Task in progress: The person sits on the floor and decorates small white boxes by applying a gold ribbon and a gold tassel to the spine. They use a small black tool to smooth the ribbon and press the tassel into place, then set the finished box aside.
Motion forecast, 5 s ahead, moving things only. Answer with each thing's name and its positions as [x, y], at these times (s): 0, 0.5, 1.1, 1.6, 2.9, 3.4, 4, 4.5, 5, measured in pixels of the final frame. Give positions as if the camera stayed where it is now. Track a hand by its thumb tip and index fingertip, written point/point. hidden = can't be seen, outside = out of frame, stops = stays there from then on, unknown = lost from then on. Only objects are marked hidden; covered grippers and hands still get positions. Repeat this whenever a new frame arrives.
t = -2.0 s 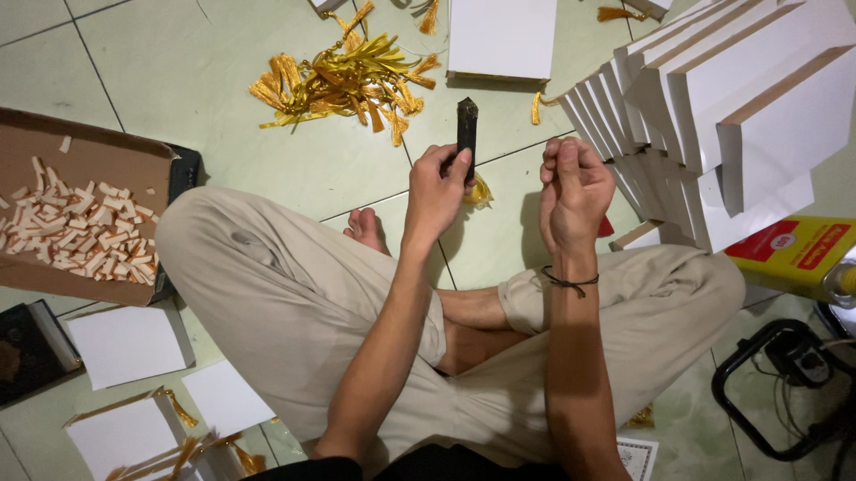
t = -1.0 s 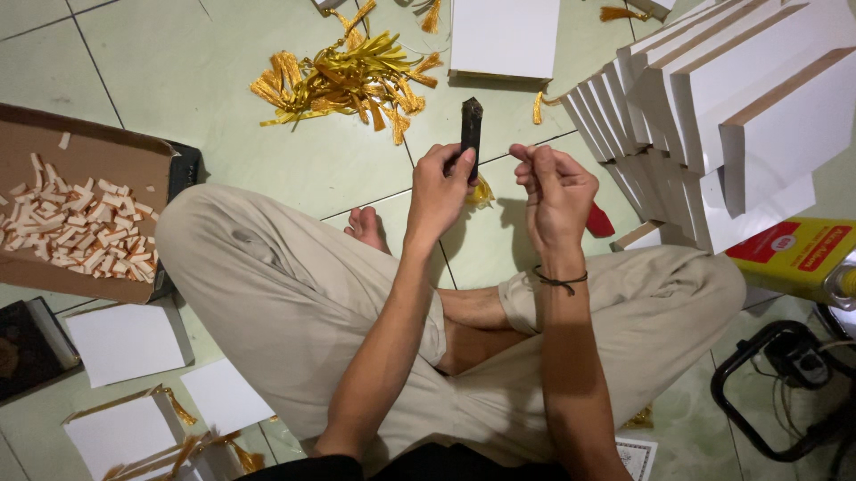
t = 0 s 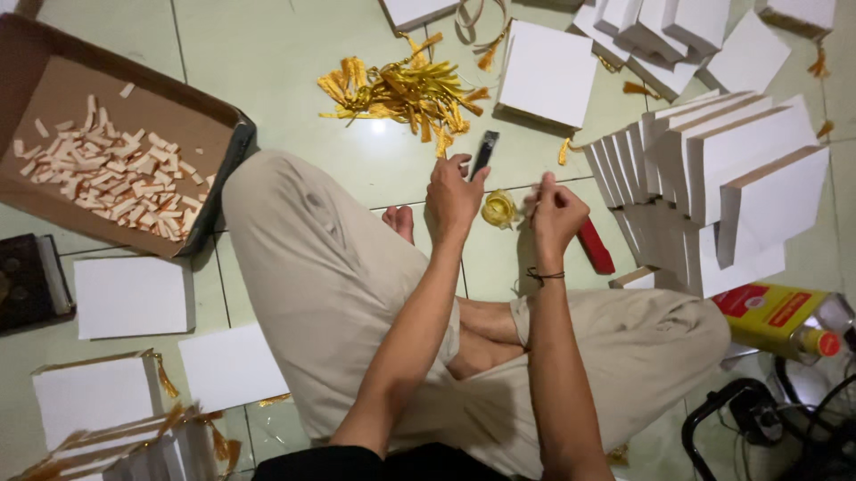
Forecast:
small black spreading tool: [483, 156] [496, 176] stops
white book-like box with gold tassel: [417, 11] [417, 11] [417, 11] outside outside [504, 135] [533, 200] [452, 215] [448, 202]
left hand: [487, 178]/[471, 167] [484, 188]/[486, 193] [470, 132]/[469, 134] [420, 2]/[388, 19] [425, 32]/outside [480, 175]/[454, 140] [522, 187]/[532, 184] [465, 199]/[505, 195] [465, 198]/[500, 176]
right hand: [541, 183]/[538, 197] [543, 189]/[533, 204] [531, 191]/[533, 202] [553, 176]/[540, 202] [548, 185]/[538, 177] [557, 179]/[538, 185] [534, 206]/[501, 213] [550, 220]/[560, 215] [508, 186]/[500, 179]

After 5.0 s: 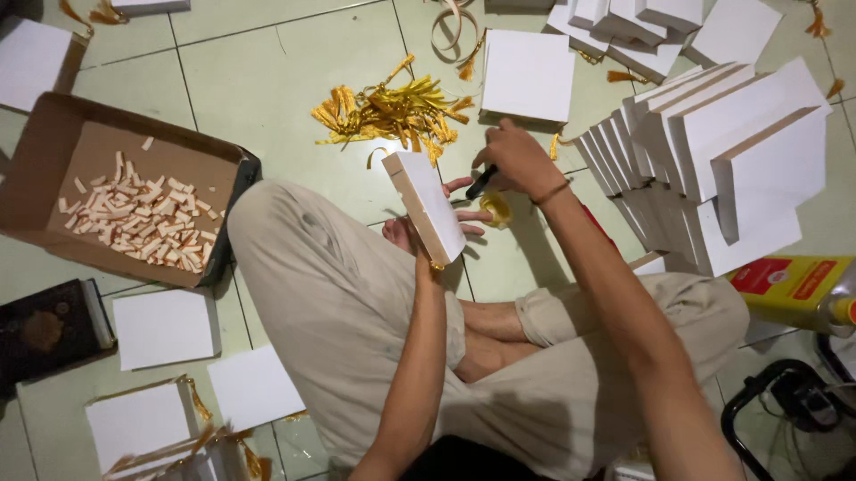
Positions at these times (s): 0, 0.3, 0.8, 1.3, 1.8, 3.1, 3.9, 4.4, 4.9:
small black spreading tool: [483, 180] [493, 136] [528, 197] [519, 208] [511, 212] [527, 209] [577, 186] [539, 207] [700, 203]
white book-like box with gold tassel: [425, 207] [425, 210] [437, 202] [457, 197] [462, 198] [475, 197] [462, 208] stops
small yellow glue container: [495, 208] [495, 208] [495, 208] [495, 208] [495, 208] [495, 208] [538, 192] [504, 220] [513, 227]
left hand: [446, 201]/[476, 176] [446, 197]/[477, 179] [421, 190]/[465, 195] [434, 188]/[489, 199] [443, 186]/[481, 195] [459, 186]/[484, 202] [454, 207]/[424, 207] [523, 233]/[522, 215] [528, 245]/[524, 232]
right hand: [490, 185]/[480, 179] [488, 158]/[490, 143] [516, 208]/[535, 180] [504, 219]/[507, 204] [500, 216]/[504, 210] [512, 212]/[515, 207] [574, 188]/[578, 183] [536, 207]/[542, 200] [722, 202]/[731, 206]

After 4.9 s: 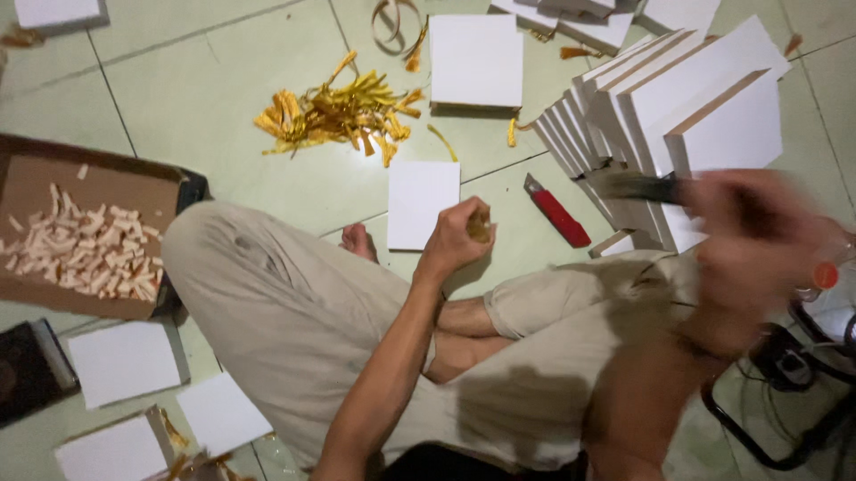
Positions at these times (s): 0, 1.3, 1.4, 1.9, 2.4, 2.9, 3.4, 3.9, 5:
small black spreading tool: [655, 190] [498, 216] [499, 217] [517, 225] [538, 213] [527, 227] [655, 239] [569, 237] [600, 207]
small yellow glue container: [479, 224] [481, 218] [480, 221] [486, 227] [492, 226] [492, 238] [506, 251] [497, 236] [488, 219]
left hand: [493, 244]/[487, 231] [500, 224]/[500, 209] [501, 224]/[500, 210] [501, 231]/[503, 220] [497, 247]/[504, 207] [499, 264]/[513, 239] [507, 277]/[506, 258] [507, 256]/[511, 239] [453, 218]/[394, 188]
right hand: [674, 190]/[683, 195] [496, 224]/[496, 226] [494, 224]/[495, 224] [521, 227]/[524, 222] [544, 216]/[550, 213] [528, 231]/[532, 230] [685, 232]/[691, 232] [592, 238]/[595, 233] [629, 213]/[619, 207]

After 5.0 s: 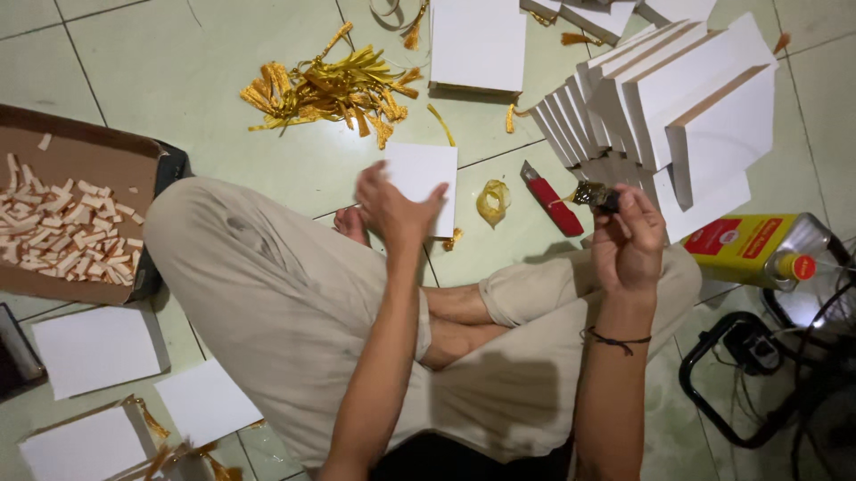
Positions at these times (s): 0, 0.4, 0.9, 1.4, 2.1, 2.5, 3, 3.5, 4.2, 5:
small black spreading tool: [602, 198] [626, 191] [609, 189] [564, 227] [482, 236] [479, 235] [435, 227] [428, 219] [399, 249] [381, 279]
white book-like box with gold tassel: [419, 190] [419, 194] [431, 200] [426, 235] [405, 275] [412, 270] [413, 272] [408, 271] [401, 275] [401, 268]
left hand: [453, 203]/[393, 170] [453, 209]/[384, 181] [421, 178]/[397, 187] [366, 184]/[395, 189] [323, 200]/[329, 224] [334, 196]/[345, 209] [345, 202]/[415, 209] [327, 209]/[378, 192] [324, 209]/[382, 197] [323, 207]/[363, 194]
right hand: [632, 205]/[621, 198] [657, 199]/[645, 189] [641, 200]/[624, 189] [610, 234]/[592, 216] [523, 243]/[511, 226] [501, 236]/[517, 191] [452, 217]/[457, 176] [446, 213]/[452, 170] [410, 246]/[410, 206] [387, 274]/[386, 240]

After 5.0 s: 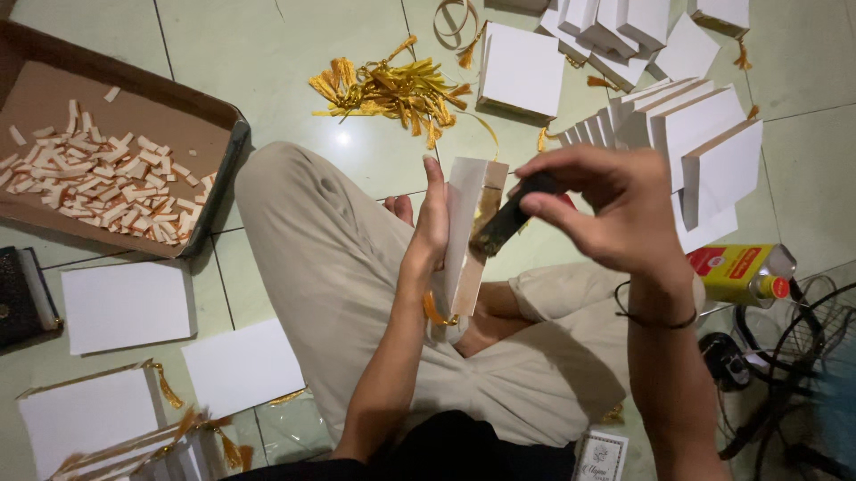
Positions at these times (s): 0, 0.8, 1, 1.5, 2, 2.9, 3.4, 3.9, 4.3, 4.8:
small black spreading tool: [512, 215] [497, 256] [522, 244] [478, 302] [510, 252] [525, 272] [488, 306] [486, 300] [501, 284] [547, 281]
white book-like box with gold tassel: [472, 238] [468, 227] [469, 226] [462, 217] [472, 222] [480, 221] [474, 215] [473, 213] [479, 215] [485, 219]
left hand: [424, 170]/[431, 175] [421, 167]/[471, 187] [419, 171]/[442, 183] [413, 170]/[418, 189] [421, 170]/[443, 178] [421, 170]/[441, 177] [417, 173]/[431, 178] [417, 174]/[423, 188] [422, 173]/[440, 190] [428, 175]/[431, 189]
right hand: [520, 210]/[523, 182] [501, 257]/[506, 232] [523, 256]/[533, 223] [483, 329]/[481, 302] [511, 263]/[518, 248] [531, 290]/[533, 272] [499, 334]/[494, 309] [497, 327]/[494, 312] [513, 304]/[513, 298] [553, 281]/[569, 267]

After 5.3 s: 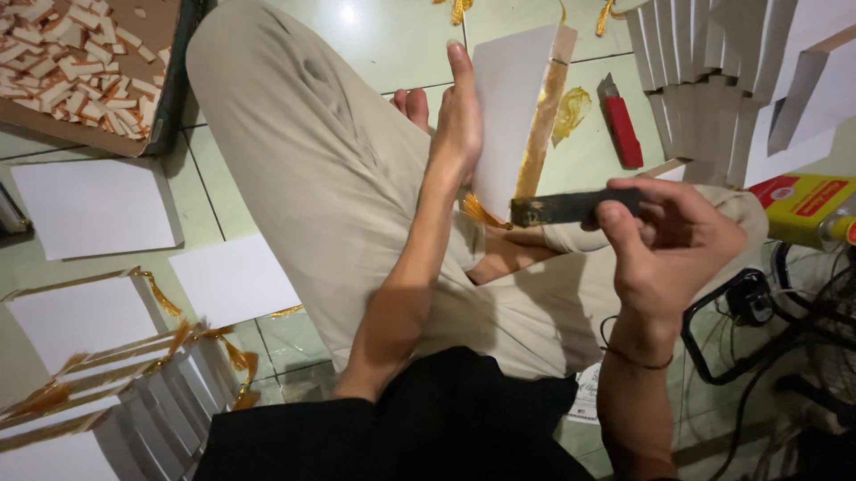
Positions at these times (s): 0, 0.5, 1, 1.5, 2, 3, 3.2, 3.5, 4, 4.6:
small black spreading tool: [576, 207] [577, 212] [541, 223] [530, 223] [548, 235] [564, 196] [595, 180] [568, 198] [586, 168] [597, 146]
left hand: [449, 57]/[457, 65] [451, 59]/[459, 73] [448, 59]/[462, 84] [443, 60]/[462, 75] [442, 64]/[459, 83] [456, 63]/[481, 88] [453, 65]/[467, 79] [453, 64]/[458, 86] [451, 64]/[457, 81] [456, 64]/[458, 89]
right hand: [608, 200]/[621, 191] [613, 208]/[627, 195] [551, 249]/[559, 231] [532, 267]/[535, 243] [556, 264]/[566, 256] [587, 186]/[598, 168] [618, 171]/[627, 156] [593, 186]/[604, 171] [608, 166]/[626, 144] [611, 136]/[635, 114]

